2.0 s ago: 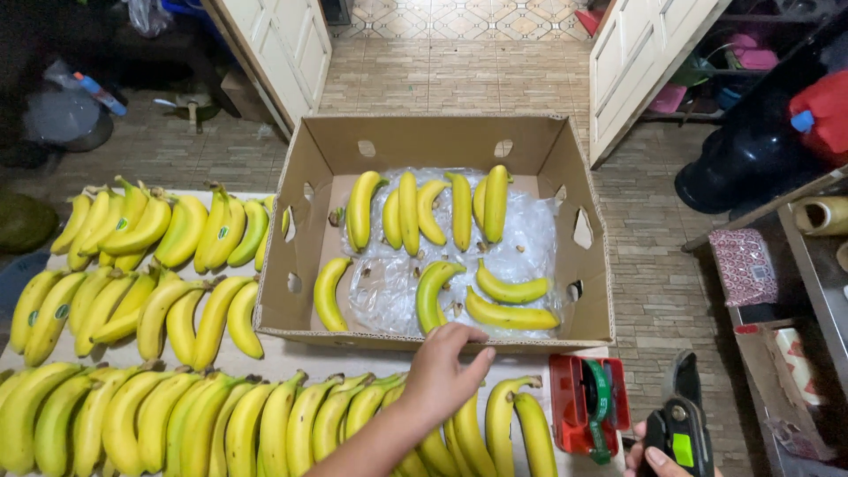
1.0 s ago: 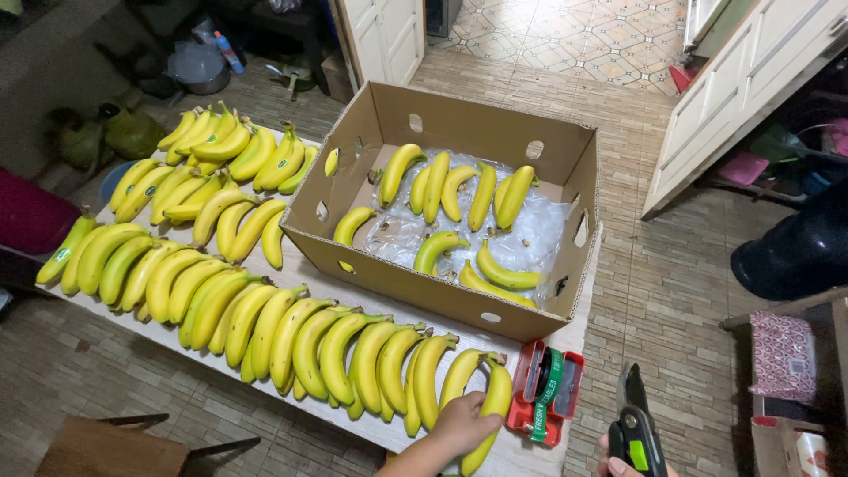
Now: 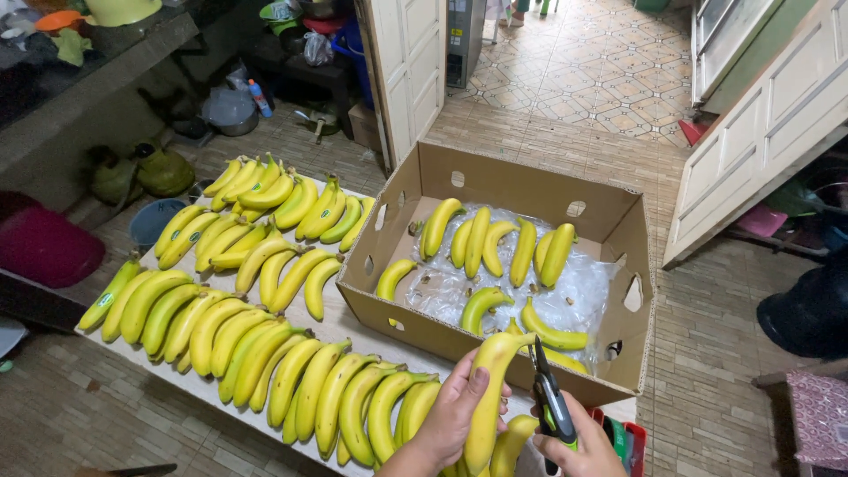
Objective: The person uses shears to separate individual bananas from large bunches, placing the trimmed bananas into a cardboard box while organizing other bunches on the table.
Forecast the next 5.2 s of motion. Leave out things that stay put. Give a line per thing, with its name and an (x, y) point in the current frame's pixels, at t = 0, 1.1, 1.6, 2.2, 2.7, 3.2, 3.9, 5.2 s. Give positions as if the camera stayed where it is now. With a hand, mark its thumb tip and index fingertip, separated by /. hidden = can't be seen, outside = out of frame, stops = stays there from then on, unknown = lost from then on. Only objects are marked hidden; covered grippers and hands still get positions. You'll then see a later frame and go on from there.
black and green pruning shears: (551, 401) (674, 436) outside (659, 473) (573, 417) (564, 389) (641, 445) (554, 423)
yellow banana: (485, 400) (525, 451) outside stops
yellow banana: (507, 448) (507, 448) (514, 451) (521, 454) (511, 398) (499, 387) (516, 475) (507, 472)
yellow banana: (479, 434) (479, 434) (479, 434) (479, 434) (479, 434) (479, 434) (479, 434) (489, 407)
left hand: (486, 369)/(495, 347) (549, 438)/(532, 408) (530, 446)/(522, 423) (538, 445)/(520, 418) (521, 384)/(507, 352) (511, 371)/(498, 339) (518, 453)/(516, 409) (500, 401)/(484, 359)
right hand: (537, 437)/(534, 398) (642, 458)/(633, 437) outside outside/(626, 473) (561, 455)/(560, 417) (555, 423)/(551, 400) (620, 473)/(611, 455) (543, 458)/(542, 420)

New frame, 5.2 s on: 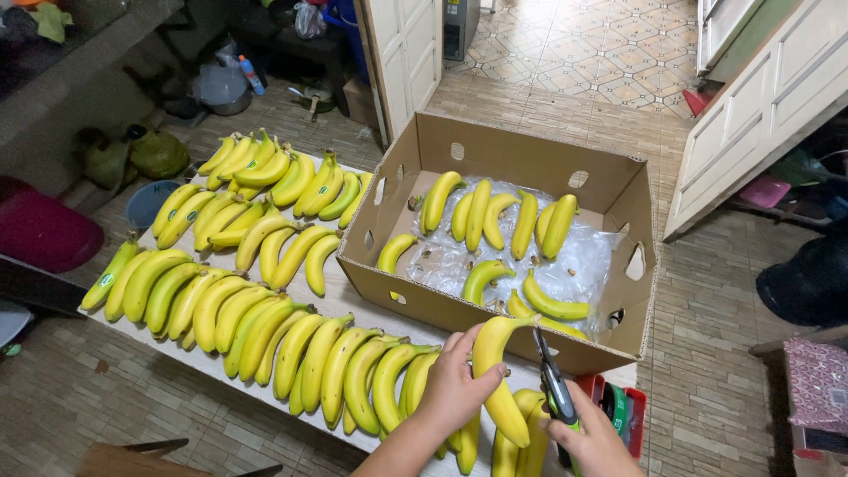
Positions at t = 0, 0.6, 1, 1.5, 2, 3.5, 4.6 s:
black and green pruning shears: (555, 390) (556, 358) (592, 387) (595, 411) (593, 412) (570, 383) (582, 416)
yellow banana: (492, 374) (482, 345) (485, 417) (480, 434) stops
yellow banana: hidden hidden hidden (449, 385) (449, 384) (501, 375) (497, 434)
left hand: (502, 368)/(486, 328) (497, 343)/(484, 300) (491, 416)/(487, 373) (477, 406)/(474, 375) (493, 394)/(472, 381) (502, 342)/(511, 327) (506, 403)/(488, 379)
right hand: (545, 423)/(543, 386) (546, 386)/(541, 378) (576, 408)/(573, 400) (580, 437)/(572, 423) (578, 438)/(570, 424) (560, 419)/(551, 385) (569, 446)/(559, 427)

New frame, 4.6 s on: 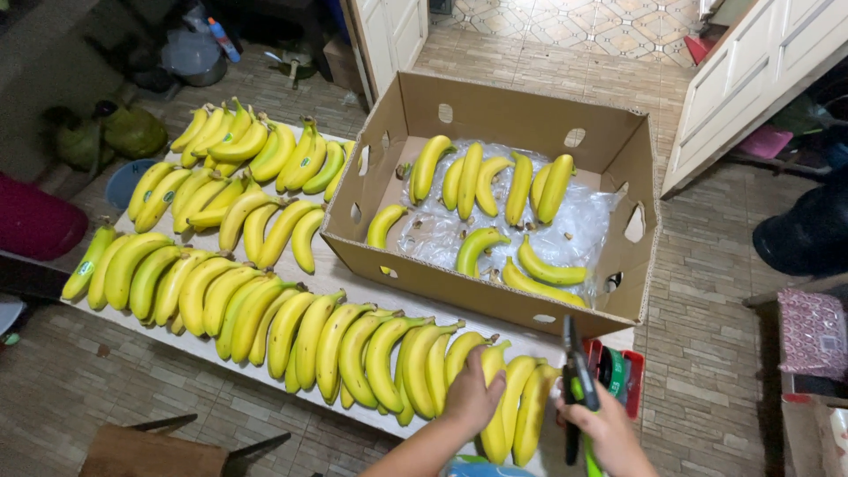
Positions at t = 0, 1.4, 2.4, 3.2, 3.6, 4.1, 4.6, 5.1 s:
black and green pruning shears: (578, 380) (561, 390) (556, 374) (547, 328) (556, 333) (572, 356) (576, 369) (569, 377)
yellow banana: (420, 370) (417, 362) (459, 352) (473, 317) (464, 318) (454, 380) stops
left hand: (502, 370)/(484, 347) (479, 351)/(464, 328) (478, 338)/(463, 300) (497, 308)/(483, 264) (481, 306)/(466, 269) (454, 356)/(443, 356) (423, 371)/(416, 366) (423, 379)/(418, 361)
right hand: (565, 410)/(555, 391) (545, 412)/(540, 377) (543, 411)/(547, 364) (535, 364)/(528, 334) (544, 362)/(542, 345) (560, 388)/(550, 369) (564, 403)/(557, 382) (559, 416)/(548, 392)

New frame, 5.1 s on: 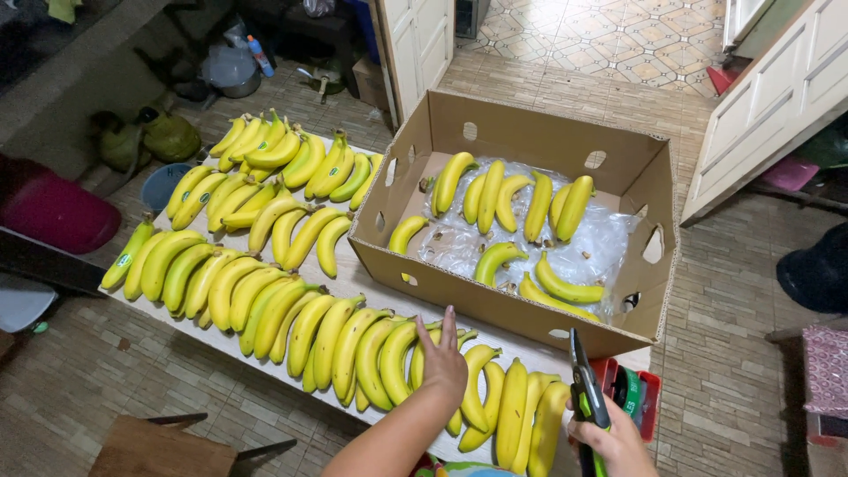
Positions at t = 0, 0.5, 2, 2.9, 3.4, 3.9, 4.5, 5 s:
black and green pruning shears: (587, 395) (578, 396) (595, 346) (591, 380) (568, 383) (555, 361) (586, 348) (502, 366)
yellow banana: (455, 383) (457, 381) (479, 326) (418, 404) (418, 404) (418, 404) (418, 404) hidden
yellow banana: hidden hidden hidden (444, 358) (443, 350) (479, 351) (446, 319) (429, 382)
left hand: (440, 388)/(435, 370) (469, 367)/(451, 359) (505, 311)/(492, 289) (458, 365)/(436, 350) (454, 345)/(434, 331) (492, 332)/(476, 316) (456, 311)/(439, 296) (432, 363)/(417, 354)
right hand: (576, 433)/(565, 409) (566, 432)/(561, 413) (578, 378)/(578, 361) (575, 410)/(573, 396) (555, 419)/(550, 386) (542, 393)/(540, 355) (570, 383)/(567, 367) (502, 406)/(482, 372)

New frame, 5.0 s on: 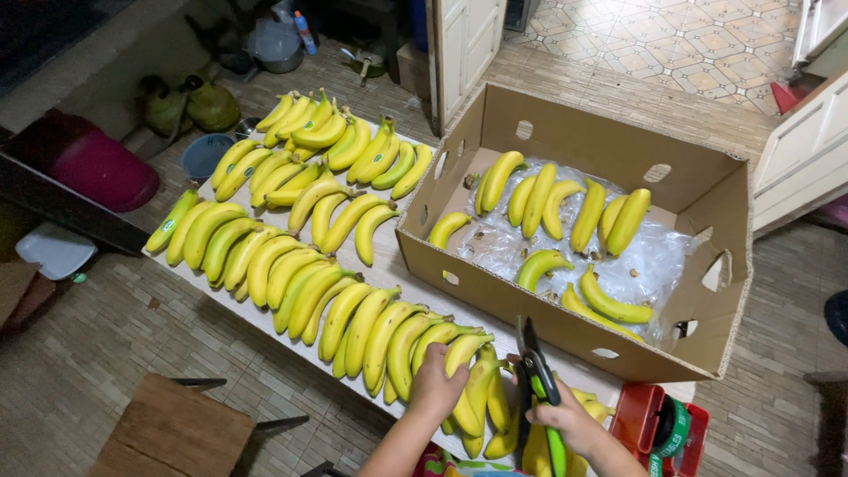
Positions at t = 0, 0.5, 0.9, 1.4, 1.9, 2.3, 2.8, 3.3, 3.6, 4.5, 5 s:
black and green pruning shears: (537, 375) (506, 354) (537, 372) (523, 391) (520, 382) (531, 387) (549, 385) (549, 361) (573, 346) (554, 371) (565, 389)
yellow banana: (458, 382) (479, 389) (508, 395) (502, 397) (502, 397) (502, 397) (502, 397) (502, 397) (502, 397) hidden hidden
yellow banana: (427, 351) (427, 351) (427, 351) (427, 351) (427, 351) (427, 351) (427, 348) (457, 329) (491, 325) (501, 365) (506, 381)
left hand: (464, 362)/(448, 352) (455, 378)/(457, 374) (469, 386)/(478, 380) (468, 380)/(461, 340) (491, 380)/(466, 356) (465, 355)/(452, 337) (438, 351)/(419, 329) (473, 321)/(454, 290) (508, 317)/(495, 284) (488, 328)/(484, 316) (435, 375)/(423, 345)
right hand: (534, 416)/(514, 378) (507, 378)/(489, 345) (524, 403)/(530, 358) (515, 418)/(526, 384) (511, 413)/(497, 395) (519, 413)/(509, 388) (534, 416)/(523, 372) (534, 393)/(537, 356) (556, 378)/(555, 349) (520, 403)/(526, 372) (531, 424)/(536, 388)

